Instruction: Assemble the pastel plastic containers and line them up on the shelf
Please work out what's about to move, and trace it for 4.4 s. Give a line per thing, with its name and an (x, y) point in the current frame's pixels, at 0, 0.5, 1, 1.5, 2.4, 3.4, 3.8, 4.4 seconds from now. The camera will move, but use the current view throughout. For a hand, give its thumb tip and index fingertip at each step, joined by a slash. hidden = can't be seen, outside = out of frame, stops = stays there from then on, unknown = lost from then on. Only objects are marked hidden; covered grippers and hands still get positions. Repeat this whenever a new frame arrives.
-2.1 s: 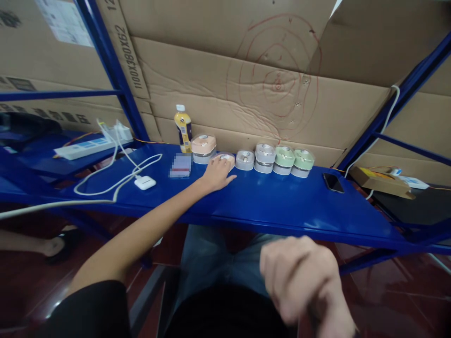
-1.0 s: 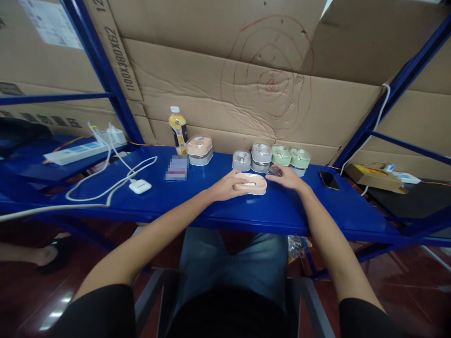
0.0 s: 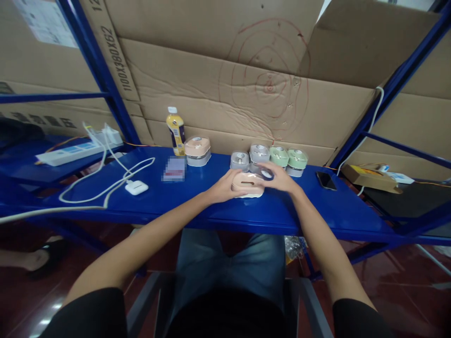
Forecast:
peach soap box: (247, 184) (247, 185) (227, 182) (221, 159) stops
peach soap box: (197, 146) (197, 146) (197, 146) (197, 146) (209, 138) (247, 183) (234, 172) (248, 184)
clear plastic lid: (261, 172) (249, 180) (228, 178) (221, 156) (222, 155) hidden hidden hidden
clear plastic lid: hidden hidden hidden hidden (208, 134) (273, 174) (274, 177) (250, 180)
left hand: (247, 193)/(244, 170) (247, 199)/(242, 167) (229, 195)/(224, 174) (228, 167)/(214, 155) (215, 151)/(201, 132) (240, 191)/(245, 183) (230, 177)/(230, 174) (248, 196)/(246, 167)
right hand: (257, 183)/(255, 165) (243, 193)/(240, 173) (248, 183)/(247, 169) (250, 179)/(248, 176) (251, 175)/(250, 170) (265, 181)/(270, 170) (268, 185)/(271, 173) (245, 193)/(240, 171)

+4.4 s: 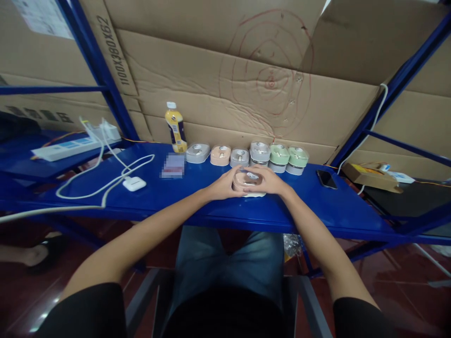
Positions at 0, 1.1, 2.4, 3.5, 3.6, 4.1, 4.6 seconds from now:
peach soap box: (248, 181) (238, 146) stops
grey soap box: (197, 153) (197, 153) (229, 149) (249, 179) (242, 172) (239, 171) (250, 182)
clear plastic lid: (249, 177) (238, 143) hidden hidden hidden hidden hidden
clear plastic lid: hidden hidden (227, 146) (276, 168) (275, 168) (275, 168) (251, 177)
left hand: (247, 194)/(246, 165) (243, 153)/(229, 141) (227, 163)/(222, 141) (244, 186)/(246, 181) (238, 181)/(239, 177) (236, 180)/(237, 166) (250, 197)/(247, 165)
right hand: (244, 191)/(240, 169) (278, 152)/(270, 158) (258, 166)/(262, 154) (268, 169)/(271, 166) (268, 170)/(272, 167) (265, 174)/(269, 164) (245, 191)/(241, 171)

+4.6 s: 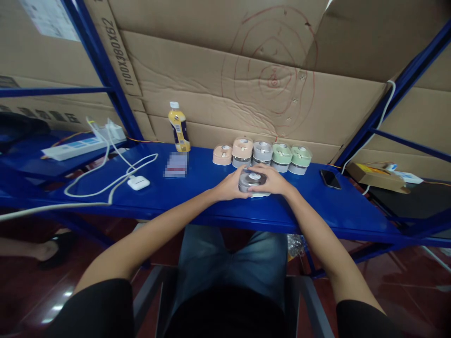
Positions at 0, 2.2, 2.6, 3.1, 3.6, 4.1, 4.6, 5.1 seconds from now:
grey soap box: (252, 181) (202, 143) stops
green soap box: (301, 156) (301, 156) (281, 152) (290, 137) (250, 177) (250, 183) (239, 167) (243, 174)
clear plastic lid: hidden hidden hidden (291, 134) (251, 175) (272, 169) (276, 173) (275, 165)
left hand: (252, 196)/(249, 164) (201, 143)/(192, 138) (203, 142)/(192, 136) (239, 153)/(234, 139) (246, 191)/(246, 163) (250, 193)/(252, 177) (238, 175)/(237, 173) (241, 182)/(240, 165)
right hand: (248, 191)/(244, 170) (281, 156)/(292, 151) (272, 160)/(286, 148) (284, 148)/(296, 137) (251, 193)/(248, 168) (264, 177)/(265, 165) (271, 183)/(273, 169) (267, 175)/(268, 159)

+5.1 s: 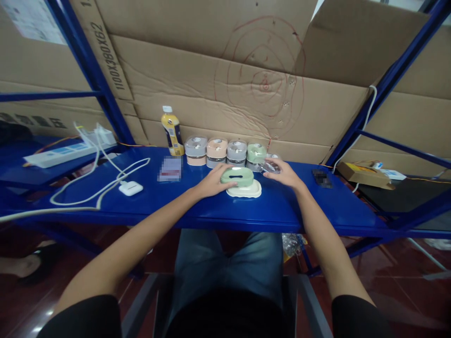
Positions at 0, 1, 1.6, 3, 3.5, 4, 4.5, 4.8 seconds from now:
green soap box: (237, 177) (243, 186) (297, 180) (289, 166) stops
green soap box: (256, 152) (256, 152) (256, 152) (256, 152) (255, 152) (261, 153) (240, 176) (240, 183)
clear plastic lid: (269, 166) (247, 182) (299, 177) hidden hidden hidden hidden hidden
left hand: (236, 184)/(235, 167) (244, 200)/(243, 167) (241, 195)/(242, 173) (241, 195)/(242, 178) (241, 195)/(243, 178) (240, 183)/(237, 167) (240, 189)/(235, 165) (242, 198)/(239, 167)
right hand: (262, 177)/(262, 161) (242, 198)/(238, 174) (292, 185)/(306, 178) (264, 178)/(269, 162) (254, 168)/(256, 148) (266, 165)/(267, 147) (247, 191)/(243, 166) (236, 189)/(235, 171)

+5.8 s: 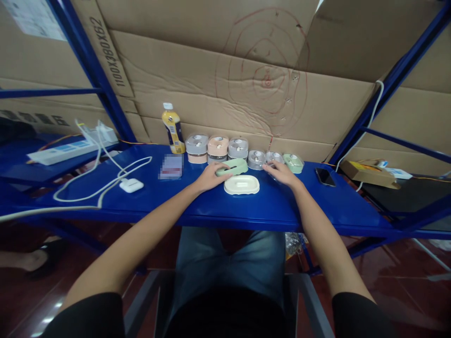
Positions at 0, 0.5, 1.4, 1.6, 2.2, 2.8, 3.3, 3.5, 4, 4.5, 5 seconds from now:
green soap box: (232, 167) (243, 179) (258, 163) (297, 140) (293, 153) stops
grey soap box: (273, 159) (273, 159) (273, 159) (273, 159) (273, 159) (279, 182) (242, 183) (243, 185) (229, 170) (242, 181) (242, 184)
clear plastic lid: (271, 169) (245, 175) (259, 159) (298, 137) hidden hidden hidden hidden hidden hidden hidden
clear plastic lid: hidden hidden hidden hidden hidden hidden (244, 180) (258, 174) (271, 179) (270, 168) (244, 179)
left hand: (233, 176)/(230, 168) (244, 196)/(241, 164) (241, 185)/(235, 161) (240, 184)/(236, 163) (240, 185)/(237, 167) (242, 187)/(238, 169) (242, 200)/(244, 170) (242, 195)/(245, 175) (229, 177)/(226, 174) (239, 190)/(239, 169) (241, 199)/(239, 166)
right hand: (262, 166)/(264, 165) (238, 188)/(235, 169) (260, 173)/(262, 152) (287, 148)/(305, 138) (285, 153)/(298, 144) (267, 179)/(281, 172) (242, 200)/(238, 173) (255, 184)/(253, 167) (267, 189)/(269, 173) (263, 178)/(263, 161) (239, 194)/(234, 173)

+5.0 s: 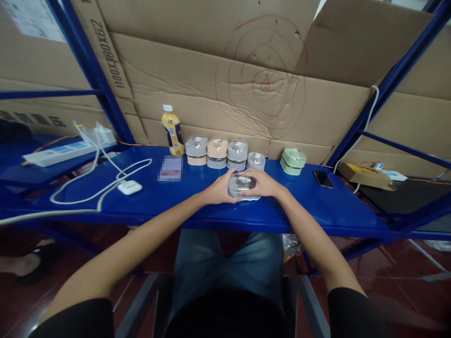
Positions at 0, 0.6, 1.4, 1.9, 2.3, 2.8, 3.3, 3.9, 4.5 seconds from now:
grey soap box: (242, 186) (251, 188) (272, 163) stops
grey soap box: (256, 161) (256, 161) (256, 161) (256, 171) (246, 178) (240, 185) (224, 171) (242, 183) (242, 185)
clear plastic lid: hidden hidden hidden hidden (246, 176) (252, 176) (272, 179) (260, 172) (244, 180)
left hand: (240, 201)/(239, 168) (240, 196)/(241, 171) (239, 193)/(240, 178) (241, 193)/(239, 174) (239, 193)/(234, 168) (239, 196)/(240, 177) (225, 179)/(220, 174) (242, 192)/(238, 170) (241, 199)/(237, 168)
right hand: (239, 196)/(234, 175) (255, 201)/(255, 180) (270, 165)/(269, 161) (249, 177)/(258, 170) (245, 185)/(250, 174) (248, 186)/(250, 170) (267, 188)/(271, 174) (254, 184)/(254, 166) (238, 192)/(235, 173)

